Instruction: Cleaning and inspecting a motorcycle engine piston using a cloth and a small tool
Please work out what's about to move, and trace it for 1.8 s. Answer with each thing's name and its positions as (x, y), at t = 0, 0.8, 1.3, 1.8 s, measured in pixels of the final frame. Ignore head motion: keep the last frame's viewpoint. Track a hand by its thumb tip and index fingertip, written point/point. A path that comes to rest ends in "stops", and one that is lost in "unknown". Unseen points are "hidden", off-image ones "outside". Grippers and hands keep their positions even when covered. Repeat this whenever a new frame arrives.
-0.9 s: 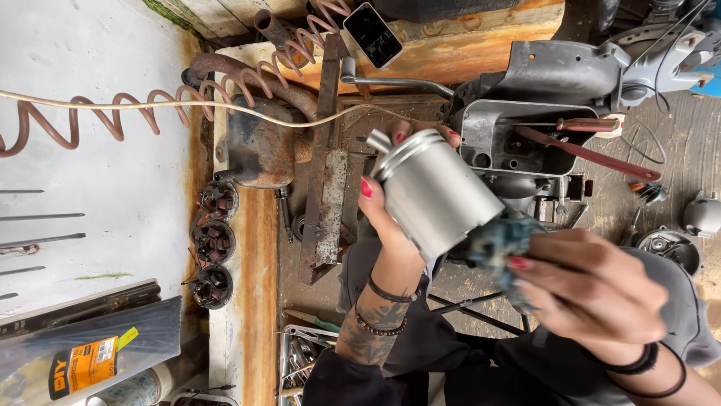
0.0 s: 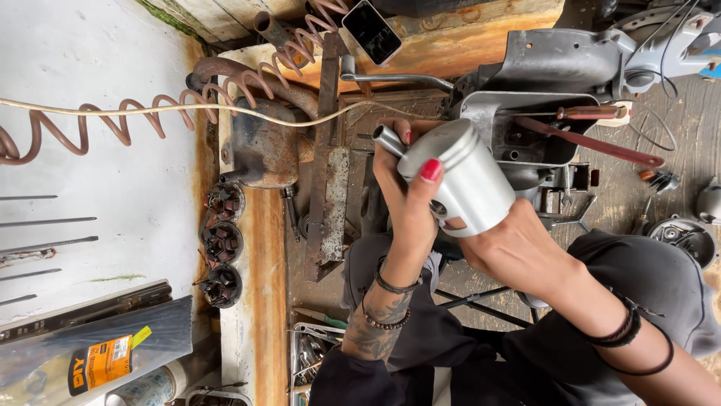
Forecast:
silver engine piston: (456, 178) (331, 140) (428, 174) (468, 185)
dark blue-green cloth: hidden (515, 222) (547, 188) (552, 170)
hollow steel piston pin: (390, 141) (389, 130) (388, 125) (405, 141)
left hand: (449, 167)/(411, 145) (313, 138)/(364, 112) (372, 143)/(421, 125) (440, 200)/(431, 145)
right hand: (466, 226)/(463, 229) (541, 233)/(551, 222) (579, 243)/(608, 183) (518, 218)/(511, 209)

